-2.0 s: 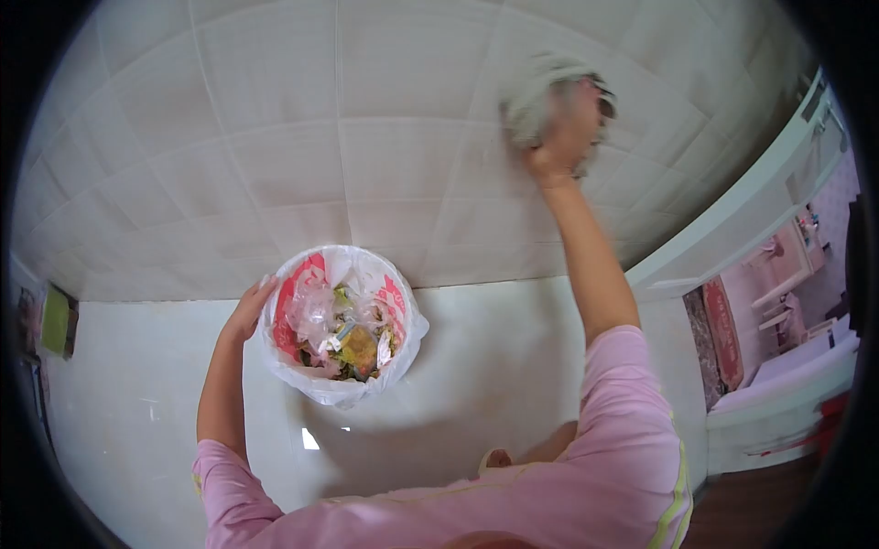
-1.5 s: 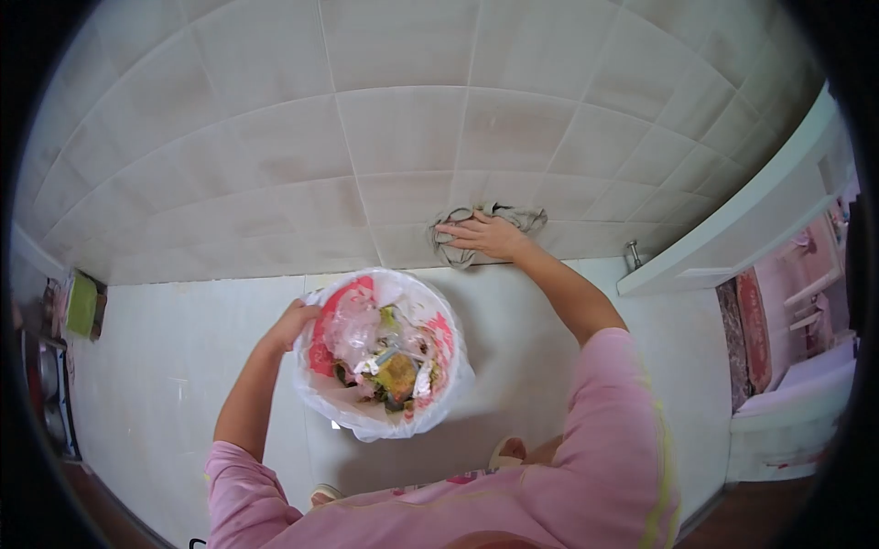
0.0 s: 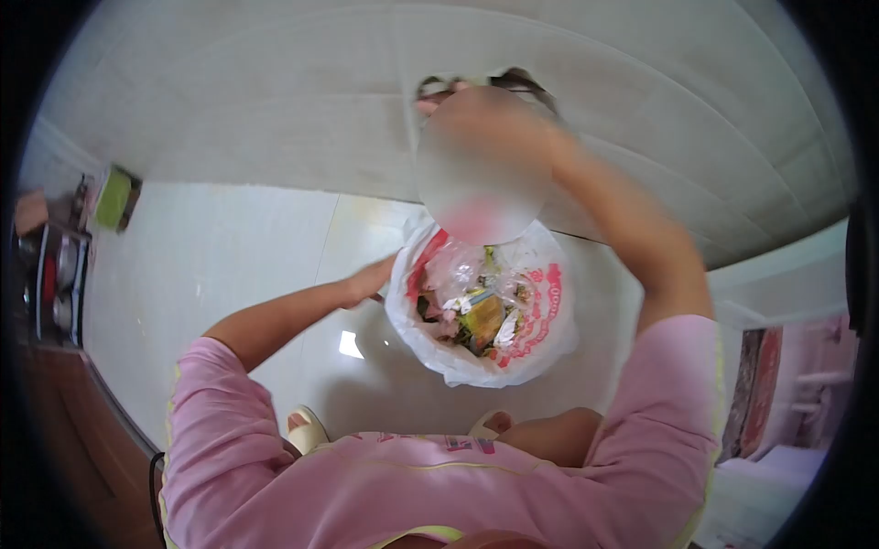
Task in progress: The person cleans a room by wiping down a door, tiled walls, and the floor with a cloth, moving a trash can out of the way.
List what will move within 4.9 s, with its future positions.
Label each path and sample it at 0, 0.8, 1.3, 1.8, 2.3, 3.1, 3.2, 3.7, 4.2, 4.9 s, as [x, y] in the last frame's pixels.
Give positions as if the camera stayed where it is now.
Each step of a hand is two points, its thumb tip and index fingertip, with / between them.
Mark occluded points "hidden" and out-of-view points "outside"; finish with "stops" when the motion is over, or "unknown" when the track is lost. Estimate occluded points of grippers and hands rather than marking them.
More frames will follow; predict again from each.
gray-green cleaning cloth: [494, 93] [306, 153] [408, 224] [356, 213] [391, 230] [380, 218] [417, 202] [330, 181] [324, 177] [308, 171]
white bucket trash can with plastic liner: [481, 302] [527, 310] stops
left hand: [404, 254]/[413, 260] [346, 266]/[343, 254] [316, 265]/[314, 250] stops
right hand: [474, 131]/[450, 130] [290, 152]/[278, 152] [411, 229]/[398, 219] [352, 223]/[357, 209] [395, 237]/[401, 217] [397, 219]/[409, 207] [412, 206]/[432, 190] [334, 182]/[317, 175] [331, 183]/[312, 182] [315, 162]/[307, 160]

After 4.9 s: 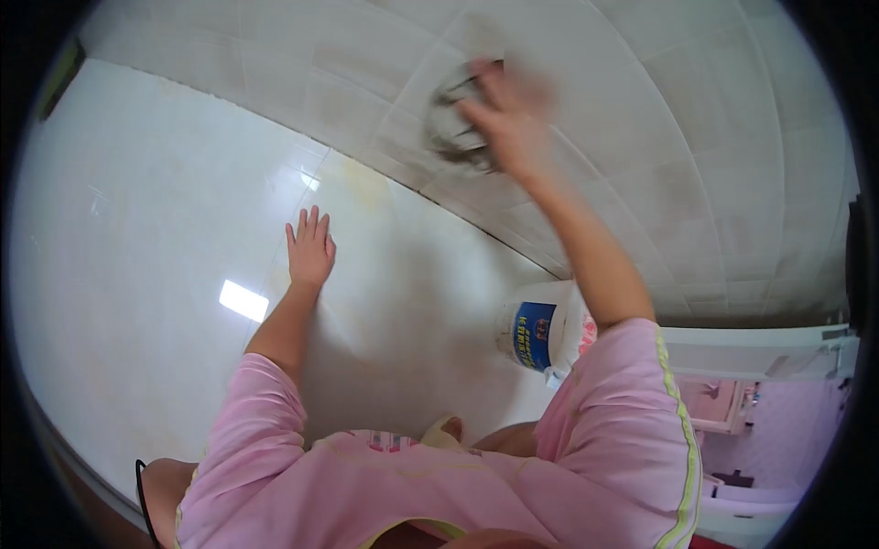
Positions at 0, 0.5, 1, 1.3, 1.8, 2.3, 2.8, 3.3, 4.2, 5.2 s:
gray-green cleaning cloth: [467, 121] [424, 130] [377, 54] [470, 21] [611, 36] [405, 74] [558, 85] [314, 121] [315, 119] outside
right hand: [486, 117]/[475, 107] [436, 121]/[426, 110] [388, 53]/[378, 47] [465, 25]/[452, 13] [640, 39]/[641, 14] [413, 71]/[406, 66] [551, 87]/[543, 74] [315, 127]/[305, 116] [369, 225]/[377, 202] [360, 233]/[370, 201]

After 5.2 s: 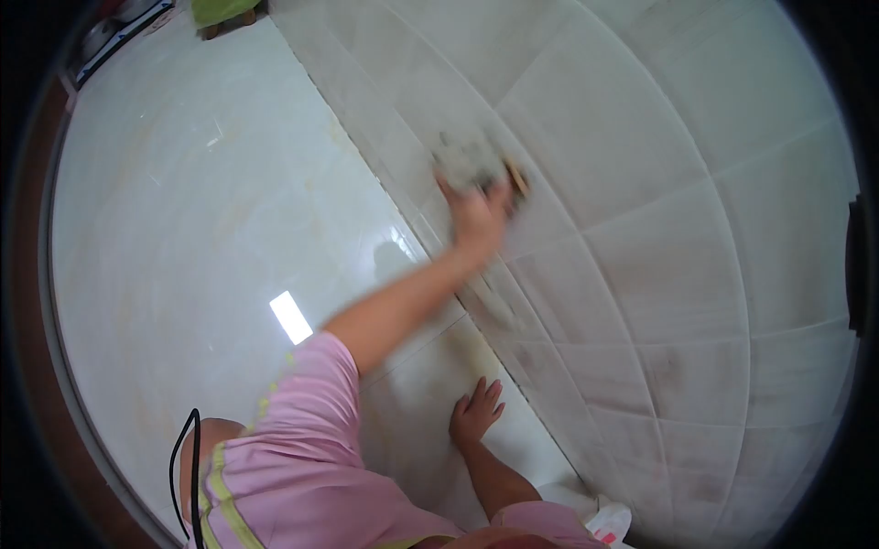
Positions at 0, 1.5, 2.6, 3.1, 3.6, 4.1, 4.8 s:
gray-green cleaning cloth: [475, 167] [451, 1] outside [814, 356] [790, 256] [704, 490] [754, 520]
left hand: [500, 189]/[472, 160] [481, 25]/outside outside [798, 408]/[811, 411] [784, 277]/[818, 234] [693, 510]/[700, 512] unknown
right hand: [466, 398]/[486, 380] [467, 401]/[480, 393] [467, 400]/[484, 391] [462, 400]/[478, 391] [466, 447]/[471, 425] outside outside

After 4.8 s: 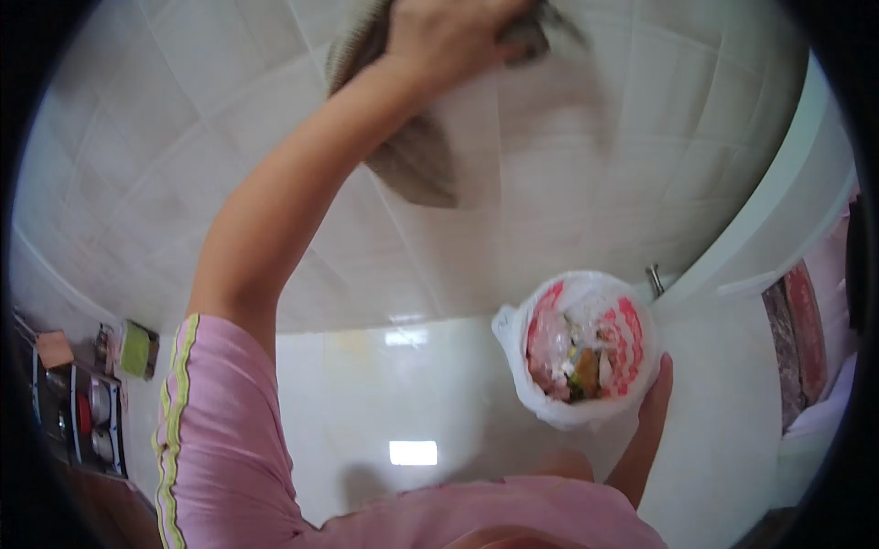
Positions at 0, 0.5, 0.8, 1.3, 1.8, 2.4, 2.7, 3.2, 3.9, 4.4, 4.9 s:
gray-green cleaning cloth: [426, 82] [282, 290] [275, 314] [469, 318] [407, 330] [395, 336] [386, 337] [388, 340] [389, 342] [358, 384] [460, 328]
left hand: [508, 46]/[519, 8] [290, 290]/[288, 276] [266, 303]/[265, 308] [464, 310]/[469, 307] [398, 318]/[404, 312] [398, 323]/[396, 321] [391, 326]/[386, 324] [394, 325]/[386, 328] [395, 330]/[388, 333] [357, 397]/[348, 386] [456, 330]/[450, 324]
right hand: [668, 358]/[661, 347] [649, 400]/[652, 395] [619, 417]/[624, 406] [613, 424]/[619, 414] [611, 423]/[616, 415] [607, 419]/[611, 412] [606, 418]/[609, 413] [605, 421]/[607, 416] [605, 422]/[606, 419] [557, 436]/[553, 437] [670, 367]/[653, 362]

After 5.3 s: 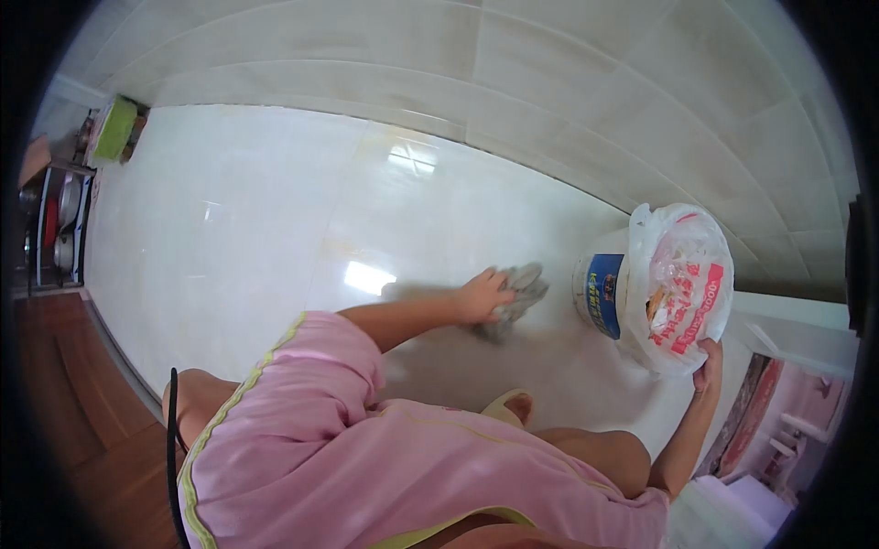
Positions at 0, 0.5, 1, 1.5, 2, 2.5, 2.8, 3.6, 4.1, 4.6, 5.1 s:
gray-green cleaning cloth: [508, 299] [513, 360] [553, 336] [812, 198] [741, 167] [582, 201] [639, 174] [635, 157] [540, 136] [576, 127] [588, 124]
white bucket trash can with plastic liner: [659, 288] [524, 214] [372, 203] stops
left hand: [497, 318]/[510, 299] [500, 380]/[510, 360] [539, 319]/[556, 318] [514, 283]/[515, 267] [512, 290]/[519, 275] [510, 286]/[516, 272] [510, 286]/[515, 273] [507, 289]/[513, 275] [504, 289]/[509, 277] [500, 289]/[506, 277] [544, 131]/[549, 117]
right hand: [703, 341]/[702, 321] [604, 294]/[596, 248] [554, 385]/[566, 331] [794, 194]/[827, 197] [733, 181]/[753, 169] [563, 201]/[559, 193] [627, 174]/[624, 169] [632, 153]/[631, 140] [528, 136]/[525, 128] [561, 114]/[549, 101] [559, 101]/[554, 85]

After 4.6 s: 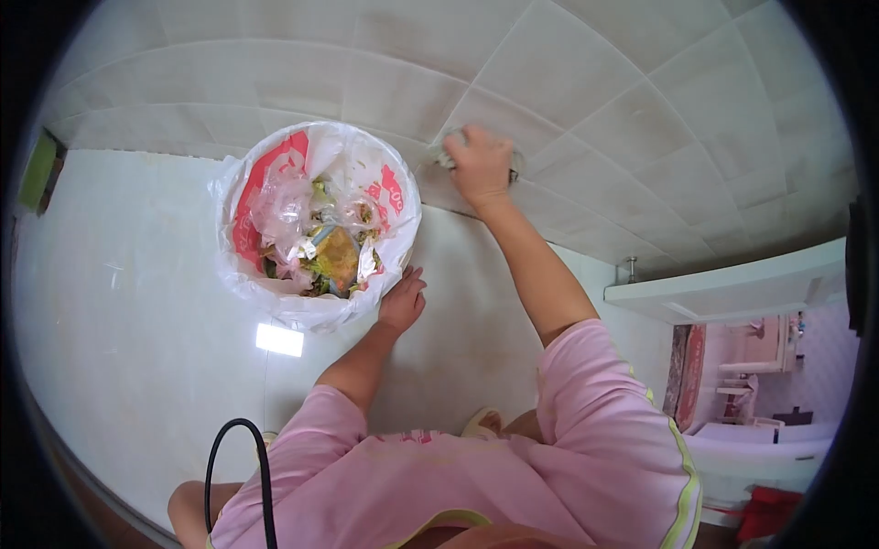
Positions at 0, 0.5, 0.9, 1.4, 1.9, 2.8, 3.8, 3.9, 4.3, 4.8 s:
gray-green cleaning cloth: [475, 156] [485, 154] [469, 160] [489, 194] [546, 155] [482, 179] [655, 217] [667, 221] [542, 202] [551, 223]
left hand: [420, 295]/[423, 285] [454, 161]/[456, 151] [451, 203]/[455, 196] [445, 233]/[451, 229] [471, 248]/[475, 245] [444, 273]/[447, 272] [516, 236]/[515, 232] [505, 231]/[504, 227] [485, 231]/[483, 227] [460, 255]/[457, 253]
right hand: [464, 148]/[456, 140] [463, 139]/[461, 128] [451, 153]/[445, 143] [476, 192]/[468, 187] [536, 152]/[534, 140] [450, 197]/[450, 192] [655, 196]/[664, 200] [661, 191]/[667, 200] [538, 203]/[540, 201] [556, 218]/[563, 227]

